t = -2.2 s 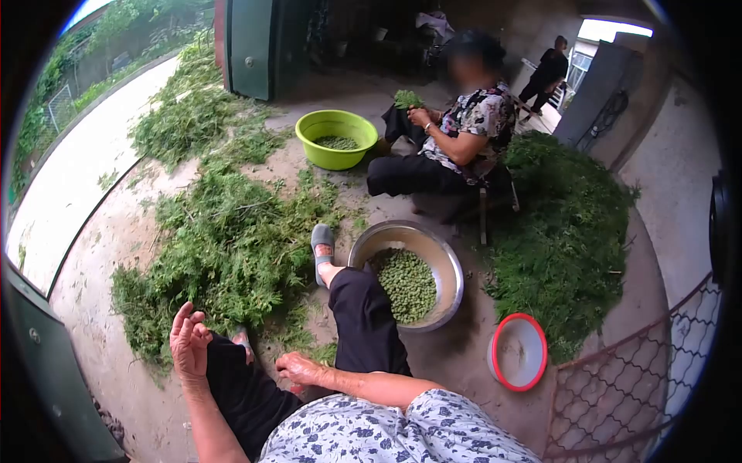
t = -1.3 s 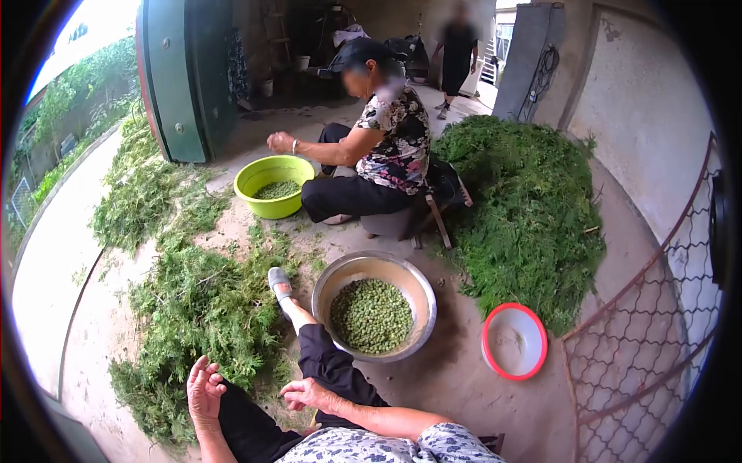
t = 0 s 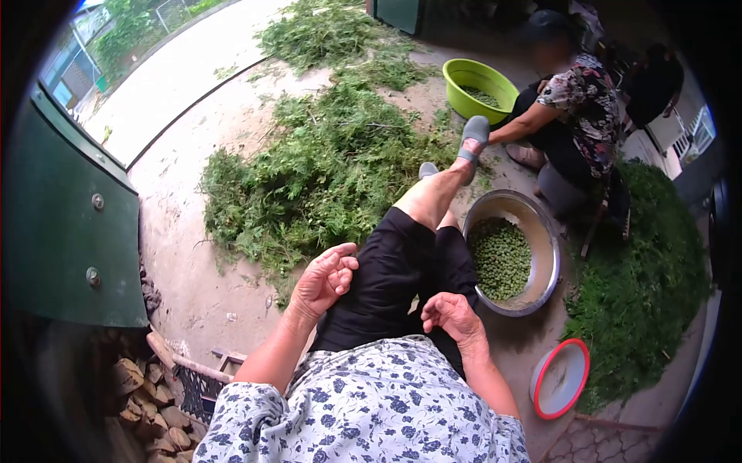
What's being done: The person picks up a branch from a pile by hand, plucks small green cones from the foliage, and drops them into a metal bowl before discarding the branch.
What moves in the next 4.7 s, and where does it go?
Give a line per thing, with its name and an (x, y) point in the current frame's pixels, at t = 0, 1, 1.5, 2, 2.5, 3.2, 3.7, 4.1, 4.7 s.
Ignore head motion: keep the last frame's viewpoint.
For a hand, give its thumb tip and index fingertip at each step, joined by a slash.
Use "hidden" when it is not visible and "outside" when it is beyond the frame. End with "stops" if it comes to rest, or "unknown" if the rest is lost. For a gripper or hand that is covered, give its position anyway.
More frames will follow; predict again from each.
cypress branch with green cones: hidden (323, 210) (323, 210) (323, 210) (324, 217) (313, 204) (322, 173) (389, 195) (401, 206)
left hand: (335, 255)/(352, 247) (325, 226)/(313, 219) (325, 220)/(320, 221) (340, 219)/(338, 222) (330, 230)/(328, 235) (316, 216)/(314, 219) (338, 193)/(336, 196) (384, 194)/(388, 195) (388, 201)/(396, 200)
right hand: (441, 299)/(429, 308) (450, 264)/(437, 268) (441, 258)/(428, 259) (428, 256)/(418, 256) (423, 255)/(414, 258) (423, 255)/(415, 256) (418, 260)/(413, 259) (418, 222)/(413, 211) (453, 225)/(452, 210)

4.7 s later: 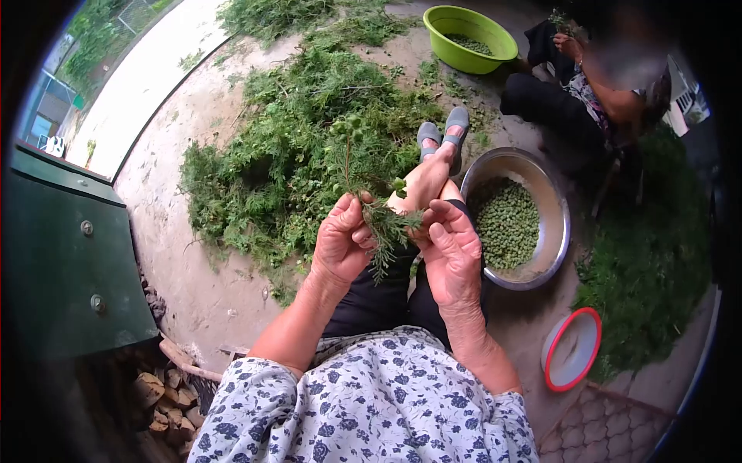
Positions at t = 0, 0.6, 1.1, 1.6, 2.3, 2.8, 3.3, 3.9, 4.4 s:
cypress branch with green cones: (369, 203) (349, 194) (364, 192) (341, 206) (360, 216) (365, 217) (366, 217) (373, 218) (367, 213)
left hand: (350, 199)/(361, 196) (346, 205)/(355, 200) (364, 217)/(369, 204) (346, 213)/(355, 214) (380, 222)/(382, 219) (388, 224)/(390, 221) (382, 223)/(382, 224) (397, 227)/(400, 228) (387, 219)/(387, 218)
right hand: (436, 225)/(435, 203) (401, 245)/(403, 218) (379, 252)/(375, 254) (367, 274)/(365, 274) (405, 218)/(410, 205) (450, 196)/(446, 195) (435, 214)/(426, 209) (406, 230)/(409, 221) (443, 217)/(441, 209)

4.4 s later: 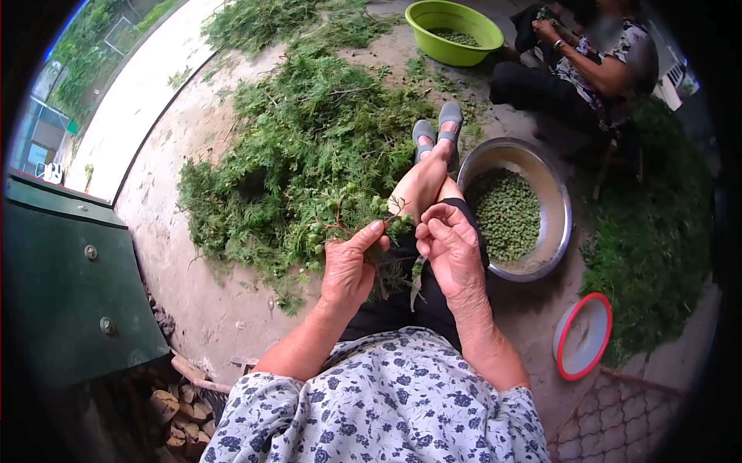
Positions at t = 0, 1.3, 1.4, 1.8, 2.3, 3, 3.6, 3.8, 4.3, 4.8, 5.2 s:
cypress branch with green cones: (357, 220) (365, 213) (365, 216) (383, 222) (387, 214) (383, 220) (328, 224) (313, 225) (324, 227) (333, 225) (339, 237)
left hand: (378, 224)/(378, 223) (385, 223)/(387, 222) (386, 225)/(388, 225) (403, 234)/(405, 235) (401, 231)/(407, 226) (406, 238)/(402, 218) (350, 232)/(349, 224) (333, 233)/(331, 229) (343, 234)/(343, 228) (357, 231)/(356, 229) (329, 220)/(340, 228)
right hand: (434, 218)/(431, 209) (405, 228)/(404, 216) (407, 229)/(404, 218) (434, 223)/(440, 222) (548, 211)/(555, 202) (422, 227)/(422, 211) (373, 202)/(371, 207) (381, 199)/(378, 202) (365, 234)/(358, 224) (369, 235)/(367, 222) (493, 203)/(493, 187)

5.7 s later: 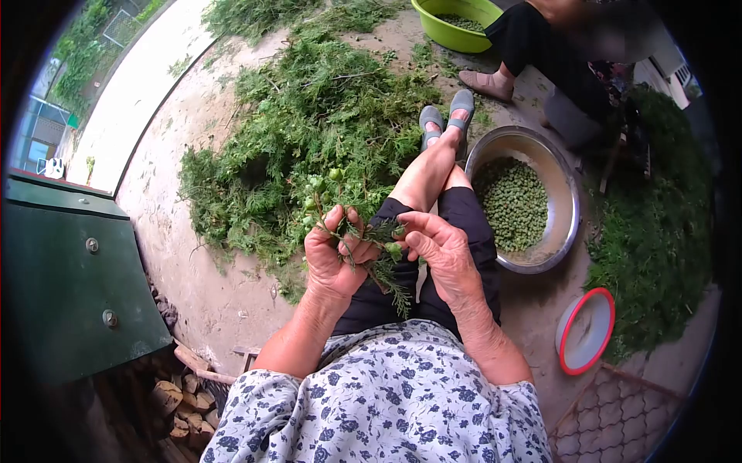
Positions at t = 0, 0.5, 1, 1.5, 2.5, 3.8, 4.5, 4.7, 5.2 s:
cypress branch with green cones: (357, 229) (366, 224) (361, 218) (352, 217) (378, 211) (396, 227) (391, 234) stops
left hand: (333, 204)/(349, 215) (353, 206)/(366, 214) (339, 194)/(354, 200) (331, 193)/(348, 200) (389, 218)/(397, 229) (407, 243)/(419, 234) (412, 251)/(410, 240) stops
right hand: (412, 234)/(404, 222) (454, 202)/(451, 202) (476, 218)/(474, 207) (449, 216)/(442, 209) (438, 230)/(436, 223) (514, 204)/(512, 192) (480, 203)/(472, 193) (465, 216)/(453, 208) (451, 224)/(451, 222)

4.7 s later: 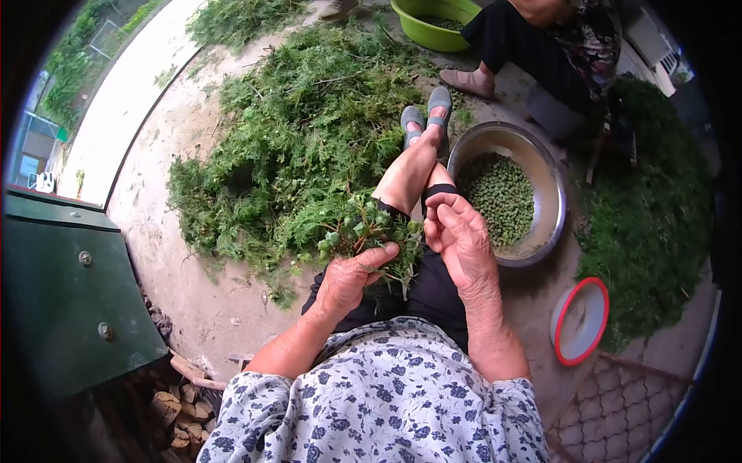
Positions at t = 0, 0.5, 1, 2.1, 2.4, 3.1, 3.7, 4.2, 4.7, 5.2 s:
cypress branch with green cones: (371, 233) (371, 232) (373, 237) (366, 231) (371, 235) (382, 233) (391, 227) stops
left hand: (391, 249)/(388, 239) (395, 249)/(392, 237) (394, 256)/(394, 248) (387, 238)/(387, 240) (394, 245)/(395, 244) (404, 256)/(405, 252) (407, 250)/(413, 249) (395, 238)/(400, 236) (393, 242)/(397, 233) (392, 248)/(396, 238)
right hand: (441, 210)/(429, 203) (427, 219)/(428, 217) (416, 226)/(406, 227) (412, 241)/(407, 227) (409, 244)/(407, 234) (553, 214)/(556, 209) (420, 230)/(425, 213) (424, 235)/(437, 218) (440, 218)/(428, 226) (411, 231)/(406, 228)

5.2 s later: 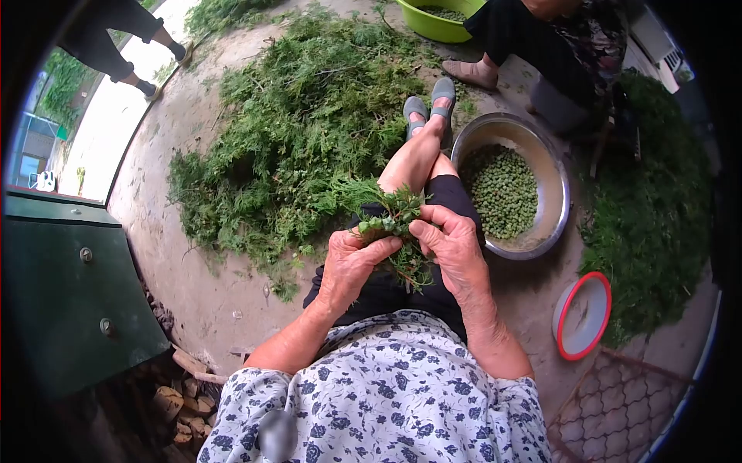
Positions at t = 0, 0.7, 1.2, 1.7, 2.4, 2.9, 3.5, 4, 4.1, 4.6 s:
cypress branch with green cones: (392, 221) (393, 223) (385, 214) (387, 221) (392, 224) (391, 221) (395, 221) (396, 229) (399, 226) (411, 233)
left hand: (395, 239)/(399, 228) (393, 238)/(397, 236) (386, 226)/(390, 224) (393, 234)/(400, 226) (394, 235)/(399, 226) (400, 244)/(400, 240) (401, 238)/(399, 243) (396, 239)/(386, 250) (394, 238)/(387, 248) (405, 240)/(402, 240)
right hand: (415, 221)/(410, 219) (457, 205)/(454, 197) (428, 224)/(424, 213) (404, 241)/(404, 228) (432, 224)/(429, 217) (405, 235)/(407, 220) (428, 227)/(424, 216) (416, 227)/(414, 221) (442, 214)/(438, 209) (564, 202)/(567, 191)

